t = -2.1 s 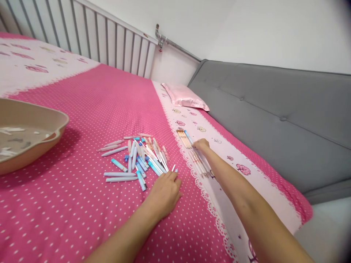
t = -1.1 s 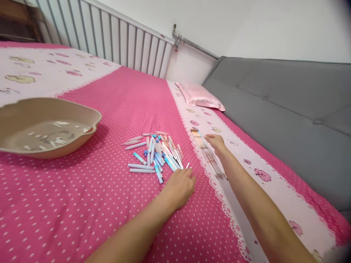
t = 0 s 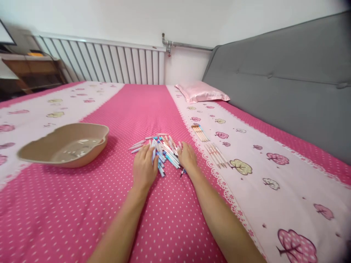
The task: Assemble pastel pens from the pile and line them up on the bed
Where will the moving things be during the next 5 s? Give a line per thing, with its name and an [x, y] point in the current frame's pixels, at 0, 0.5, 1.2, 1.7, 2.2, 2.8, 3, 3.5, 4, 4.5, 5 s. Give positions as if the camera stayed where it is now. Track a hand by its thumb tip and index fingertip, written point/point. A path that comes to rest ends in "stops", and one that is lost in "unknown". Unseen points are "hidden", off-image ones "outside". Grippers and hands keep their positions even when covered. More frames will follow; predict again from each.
lavender pen cap: [188, 171] [188, 171] [195, 178] stops
left hand: [156, 156]/[154, 148] [111, 235]/[103, 210] outside/[96, 233] [114, 252]/[103, 222] [116, 247]/[103, 219] [113, 259]/[101, 227] [112, 262]/[101, 228] unknown
right hand: [179, 149]/[181, 143] [184, 174]/[191, 164] [186, 203]/[194, 182] stops

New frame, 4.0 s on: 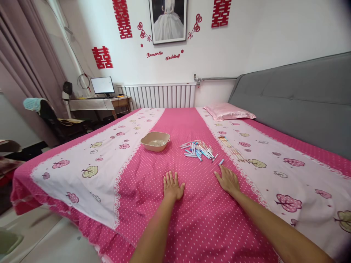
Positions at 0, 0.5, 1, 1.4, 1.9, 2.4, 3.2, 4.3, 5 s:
lavender pen cap: [222, 162] [222, 162] [222, 162] [222, 162] [224, 160] [215, 148] hidden hidden hidden
right hand: [216, 171]/[220, 165] [217, 170]/[221, 164] [217, 170]/[221, 163] [217, 169]/[221, 163] [220, 162]/[228, 157] [215, 150]/[217, 143] [217, 146]/[215, 145] [212, 152]/[216, 154] [213, 155]/[212, 153]

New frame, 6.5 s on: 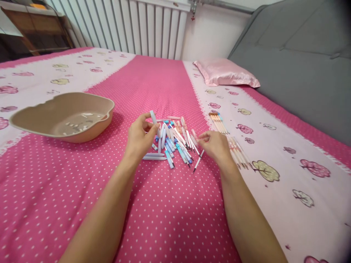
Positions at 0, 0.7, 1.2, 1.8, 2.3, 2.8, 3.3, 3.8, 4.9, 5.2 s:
pale blue pen barrel: [155, 121] [177, 132] [188, 142] [189, 141] [188, 140] [188, 140] [182, 135] [149, 119] [158, 121] [168, 125]
white pen refill: [195, 147] [197, 126] [211, 113] [206, 114] [205, 116] [201, 117] [185, 122] [146, 107] [156, 110] [169, 114]
pink pen cap: hidden hidden hidden hidden hidden hidden hidden [195, 135] [192, 132] [198, 123]
left hand: [160, 124]/[156, 116] [178, 137]/[180, 131] [187, 146]/[191, 142] [187, 148]/[193, 142] [187, 147]/[193, 142] [187, 147]/[193, 142] [185, 139]/[188, 131] [151, 125]/[154, 118] [159, 128]/[164, 122] [168, 133]/[173, 129]
right hand: [200, 141]/[200, 139] [195, 137]/[197, 125] [203, 126]/[228, 88] [200, 127]/[221, 93] [198, 127]/[216, 96] [197, 128]/[209, 100] [196, 129]/[183, 114] [209, 131]/[205, 120] [197, 138]/[193, 130] [195, 131]/[196, 121]

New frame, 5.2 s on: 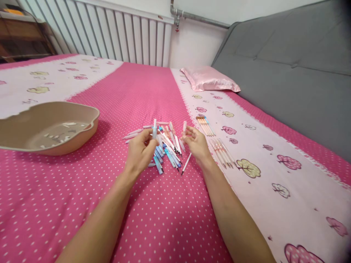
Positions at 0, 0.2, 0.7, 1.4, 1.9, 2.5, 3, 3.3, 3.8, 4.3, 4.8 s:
pale blue pen barrel: [155, 132] [166, 138] [174, 147] [174, 145] [174, 144] [174, 144] [164, 140] [154, 136] [154, 133] [149, 130] [135, 126]
white pen refill: [155, 122] [169, 128] [178, 139] [178, 137] [177, 137] [178, 137] [168, 130] [155, 126] [153, 124] [147, 120] [131, 115]
pink pen cap: [184, 129] [189, 120] [190, 119] [184, 121] [182, 121] [184, 121] [185, 133] [182, 141] stops
left hand: [155, 141]/[160, 136] [167, 145]/[170, 141] [174, 153]/[175, 156] [173, 152]/[175, 155] [174, 152]/[174, 157] [174, 152]/[173, 156] [165, 146]/[168, 146] [155, 141]/[158, 140] [156, 140]/[158, 139] [154, 136]/[153, 130] [143, 131]/[139, 127]
right hand: [182, 136]/[183, 127] [184, 128]/[185, 121] [186, 127]/[186, 118] [178, 132]/[180, 123] [176, 135]/[177, 126] [177, 134]/[175, 126] [186, 138]/[186, 133] [185, 143]/[185, 140] [175, 147]/[173, 146] [186, 141]/[188, 137] [180, 147]/[179, 147]

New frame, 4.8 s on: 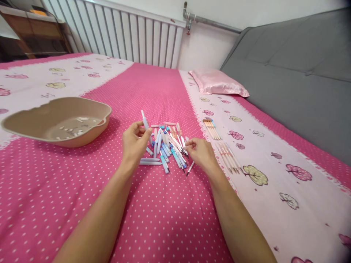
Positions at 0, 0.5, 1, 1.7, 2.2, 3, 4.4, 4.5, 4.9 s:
pale blue pen barrel: [146, 123] [147, 125] [174, 137] [182, 146] [182, 145] [179, 145] stops
white pen refill: [143, 113] [144, 114] [177, 126] [187, 139] [186, 138] [185, 136] [181, 135] [182, 137] [183, 137]
periwinkle blue pen cap: hidden [179, 161] [193, 129] [196, 126] [190, 129] [210, 121] [185, 157] stops
turquoise pen cap: hidden hidden [178, 162] [178, 162] [178, 162] [178, 162] [193, 127] stops
left hand: [153, 129]/[149, 125] [154, 130]/[150, 125] [178, 145]/[179, 139] [183, 153]/[186, 155] [183, 152]/[182, 157] [180, 150]/[183, 151] stops
right hand: [187, 148]/[185, 148] [179, 166]/[180, 159] [189, 131]/[188, 129] [193, 128]/[191, 126] [187, 131]/[183, 128] [209, 122]/[206, 117] [186, 136]/[188, 134] [187, 136]/[187, 133] [189, 134]/[189, 131]

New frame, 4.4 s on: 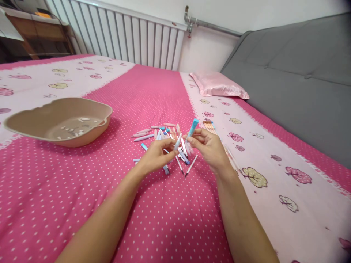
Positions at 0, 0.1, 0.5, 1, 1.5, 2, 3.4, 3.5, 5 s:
pale blue pen barrel: [177, 144] [178, 146] [178, 146] [169, 136] [169, 137] [181, 149] [180, 148] [180, 148] [181, 159]
white pen refill: [180, 136] [182, 138] [182, 138] [170, 127] [171, 129] [185, 141] hidden hidden hidden
turquoise pen cap: [192, 129] [193, 128] [194, 127] [178, 149] [183, 148] [199, 126] [187, 133] [187, 133] [189, 136]
left hand: [180, 152]/[181, 151] [180, 153]/[182, 153] [179, 153]/[182, 153] [174, 143]/[174, 140] [174, 144]/[174, 141] [182, 157]/[185, 155] [184, 156]/[186, 153] [184, 156]/[186, 153] [188, 160]/[191, 154]
right hand: [186, 138]/[188, 135] [186, 137]/[187, 134] [189, 135]/[189, 132] [181, 158]/[174, 145] [183, 154]/[177, 142] [194, 130]/[196, 125] [183, 141]/[184, 133] [182, 141]/[183, 133] [182, 145]/[184, 133]

